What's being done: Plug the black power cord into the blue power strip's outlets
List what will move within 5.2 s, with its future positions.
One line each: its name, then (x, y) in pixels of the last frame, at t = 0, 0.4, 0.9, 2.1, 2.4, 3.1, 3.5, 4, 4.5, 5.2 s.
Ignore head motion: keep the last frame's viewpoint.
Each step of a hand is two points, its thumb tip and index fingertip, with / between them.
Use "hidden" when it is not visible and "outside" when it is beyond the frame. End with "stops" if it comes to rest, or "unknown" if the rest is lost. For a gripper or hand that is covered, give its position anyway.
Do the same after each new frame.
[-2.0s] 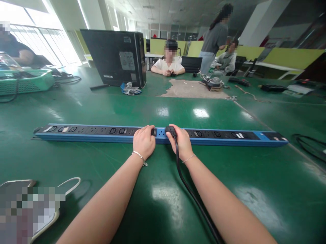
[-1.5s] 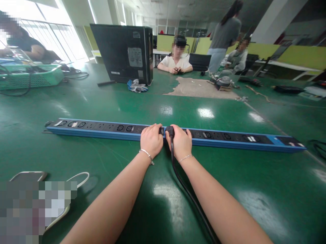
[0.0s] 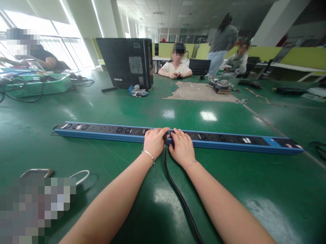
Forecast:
black power cord with plug: (170, 179) (172, 178) (138, 179) (143, 184) (143, 185) (150, 189) (152, 190) (150, 189) (149, 187) (168, 183)
left hand: (168, 136)/(169, 130) (167, 129)/(167, 122) (131, 130)/(130, 122) (140, 131)/(142, 127) (138, 133)/(139, 127) (139, 131)/(140, 125) (140, 131)/(138, 125) (139, 131)/(138, 124) (141, 129)/(140, 122) (160, 135)/(160, 127)
right hand: (172, 144)/(171, 134) (172, 144)/(170, 134) (172, 144)/(170, 134) (172, 144)/(171, 134) (172, 144)/(171, 135) (172, 144)/(171, 134) (173, 143)/(170, 133) (173, 143)/(170, 134) (173, 142)/(170, 133) (169, 141)/(168, 127)

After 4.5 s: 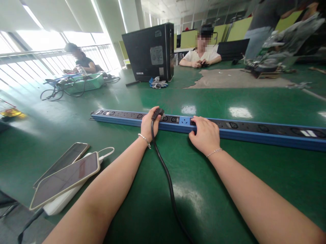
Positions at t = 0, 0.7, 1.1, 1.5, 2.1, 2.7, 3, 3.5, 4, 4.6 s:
black power cord with plug: (167, 172) (186, 172) (187, 173) (184, 173) (184, 174) (184, 171) (184, 170) (223, 172) (244, 178) (234, 179)
left hand: (159, 115)/(159, 107) (180, 121)/(180, 113) (183, 121)/(185, 114) (181, 121)/(187, 115) (179, 124)/(179, 113) (181, 125)/(180, 114) (181, 125)/(180, 115) (188, 127)/(180, 115) stops
right hand: (194, 131)/(191, 120) (190, 129)/(189, 113) (193, 128)/(192, 112) (192, 128)/(189, 113) (183, 126)/(182, 116) (185, 122)/(181, 117) (186, 121)/(181, 116) (220, 110)/(220, 105) (227, 117)/(220, 115) (220, 118)/(214, 114)

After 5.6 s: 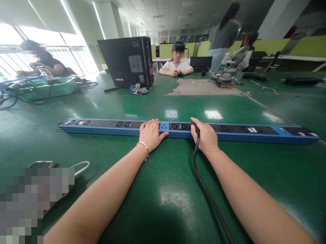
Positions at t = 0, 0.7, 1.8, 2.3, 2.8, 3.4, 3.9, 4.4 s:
black power cord with plug: (199, 178) (198, 178) (200, 179) (207, 176) (255, 186) (252, 182) (254, 182) (251, 182)
left hand: (167, 132)/(161, 123) (168, 134)/(165, 123) (167, 136)/(169, 126) (172, 136)/(175, 129) (169, 135)/(168, 124) stops
right hand: (193, 127)/(190, 120) (193, 127)/(189, 120) (191, 127)/(191, 122) (205, 118)/(206, 112) (243, 124)/(242, 120) (238, 125)/(236, 119) (235, 125)/(232, 120) (234, 129)/(232, 122)

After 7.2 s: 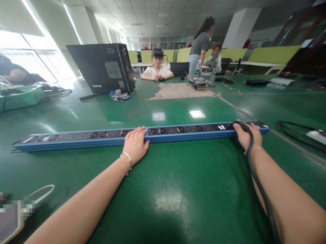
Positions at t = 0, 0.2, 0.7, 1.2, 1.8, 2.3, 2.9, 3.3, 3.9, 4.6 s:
black power cord with plug: (253, 172) (254, 173) (266, 170) (268, 171) (265, 173) (263, 171) (271, 173) (265, 173) (256, 174) (260, 172)
right hand: (235, 126)/(236, 121) (237, 125)/(236, 122) (250, 120)/(247, 118) (251, 123)/(250, 120) (245, 124)/(245, 122) (246, 125)/(248, 122) (257, 122)/(253, 124) unknown

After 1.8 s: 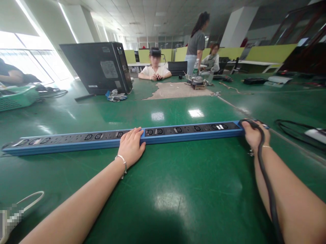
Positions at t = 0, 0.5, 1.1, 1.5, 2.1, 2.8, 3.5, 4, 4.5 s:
black power cord with plug: (264, 172) (261, 171) (270, 172) (264, 173) (255, 173) (259, 172) (232, 173) (224, 176) (226, 178)
right hand: (244, 123)/(244, 120) (245, 124)/(246, 121) (255, 121)/(251, 123) unknown

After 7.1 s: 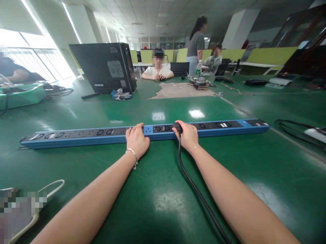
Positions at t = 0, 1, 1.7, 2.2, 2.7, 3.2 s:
black power cord with plug: (187, 176) (157, 176) (159, 181) (161, 185) (153, 176) (152, 175)
right hand: (174, 128)/(175, 124) (148, 128)/(147, 126) (142, 135)/(140, 135) (132, 151)/(131, 150) (168, 126)/(165, 124) (167, 128)/(164, 126)

